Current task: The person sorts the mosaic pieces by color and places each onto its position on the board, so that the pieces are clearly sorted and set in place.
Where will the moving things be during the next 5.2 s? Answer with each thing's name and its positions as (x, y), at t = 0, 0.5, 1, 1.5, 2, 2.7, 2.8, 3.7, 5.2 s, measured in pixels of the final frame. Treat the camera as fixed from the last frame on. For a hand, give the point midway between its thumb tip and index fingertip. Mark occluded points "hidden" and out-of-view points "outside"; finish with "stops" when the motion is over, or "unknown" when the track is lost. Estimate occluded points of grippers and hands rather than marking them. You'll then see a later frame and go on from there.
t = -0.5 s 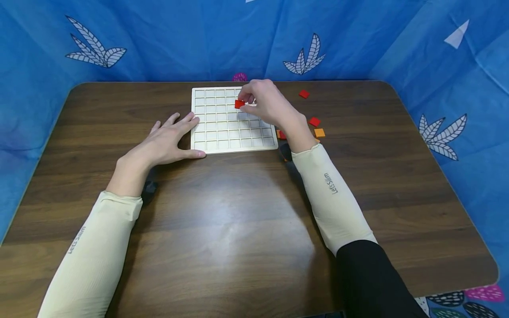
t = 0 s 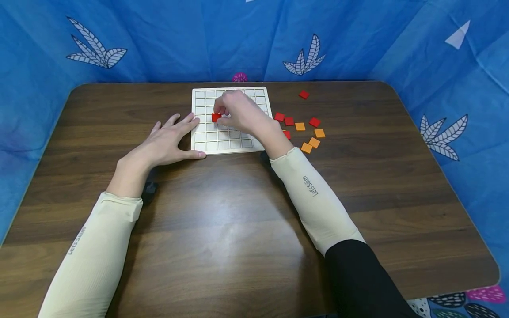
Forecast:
red square tile: (216, 117) (212, 126) stops
red square tile: (279, 117) (279, 117) (279, 117) (279, 117) (279, 117) (279, 117) (279, 117) (278, 117) (226, 119)
right hand: (215, 118) (211, 126) (212, 127) (210, 126) (235, 114) (279, 109) (280, 112) (279, 116) (225, 118)

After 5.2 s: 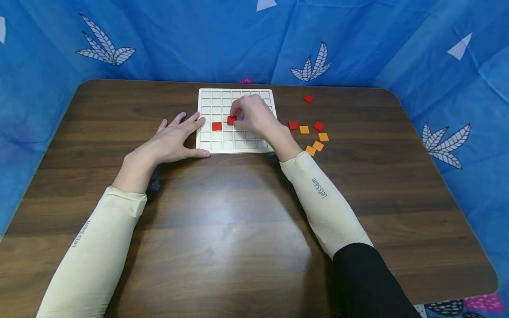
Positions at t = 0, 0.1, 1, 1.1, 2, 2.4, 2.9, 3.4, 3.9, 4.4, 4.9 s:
red square tile: (291, 138) (291, 138) (291, 138) (291, 138) (291, 138) (291, 138) (291, 138) (291, 138) (291, 137) (292, 135) (287, 125)
right hand: (231, 119) (229, 121) (225, 126) (225, 125) (226, 128) (227, 129) (262, 122) (297, 120) (290, 134) (292, 134) (285, 125)

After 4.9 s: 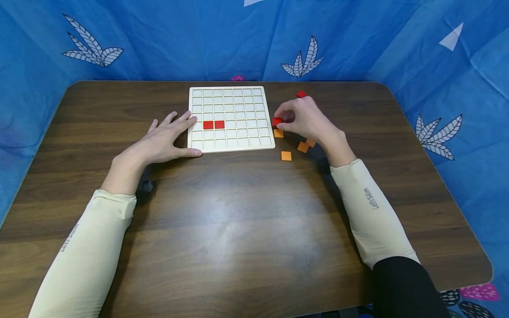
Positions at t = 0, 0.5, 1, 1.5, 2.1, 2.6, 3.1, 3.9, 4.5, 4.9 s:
red square tile: (278, 122) (263, 114) (230, 110) (232, 121) stops
right hand: (277, 122) (260, 114) (227, 110) (227, 120) (226, 123) (228, 124) (227, 123) (237, 122) (276, 117) (286, 120)

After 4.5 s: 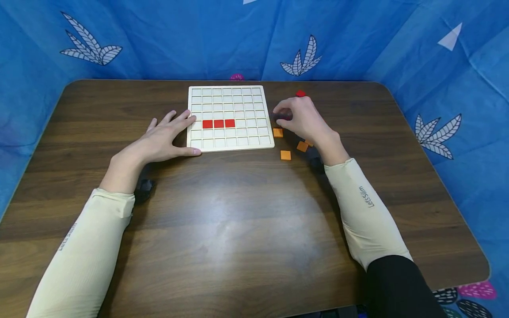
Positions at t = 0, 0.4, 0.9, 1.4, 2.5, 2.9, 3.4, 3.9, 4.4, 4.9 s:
red square tile: (285, 120) (285, 120) (285, 120) (271, 117) (242, 122) stops
right hand: (275, 116) (285, 119) (283, 119) (269, 116) (238, 122) (237, 124) (244, 120) (282, 112) (307, 115) (307, 117)

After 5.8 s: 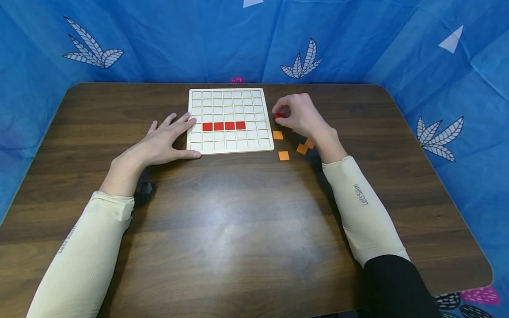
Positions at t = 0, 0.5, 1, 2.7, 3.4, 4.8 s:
red square tile: (279, 116) (253, 115) (253, 121) stops
red square tile: (300, 96) (300, 96) (300, 96) (300, 96) (299, 99) (267, 118)
right hand: (275, 115) (247, 115) (246, 124) (299, 87) (300, 95) (266, 117)

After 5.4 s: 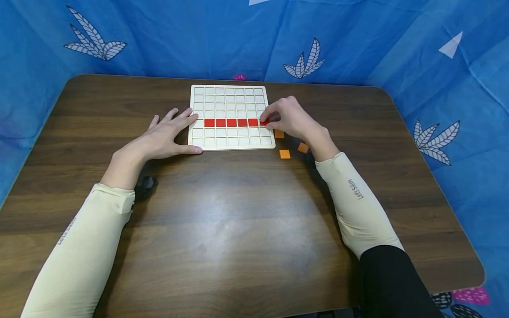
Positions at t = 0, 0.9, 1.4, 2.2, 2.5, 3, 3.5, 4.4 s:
orange square tile: (279, 134) (279, 134) (279, 134) (279, 134) (280, 133) (269, 129) (246, 127) (211, 131)
right hand: (263, 123) (274, 122) (270, 128) (279, 134) (281, 133) (269, 130) (243, 127) (209, 130)

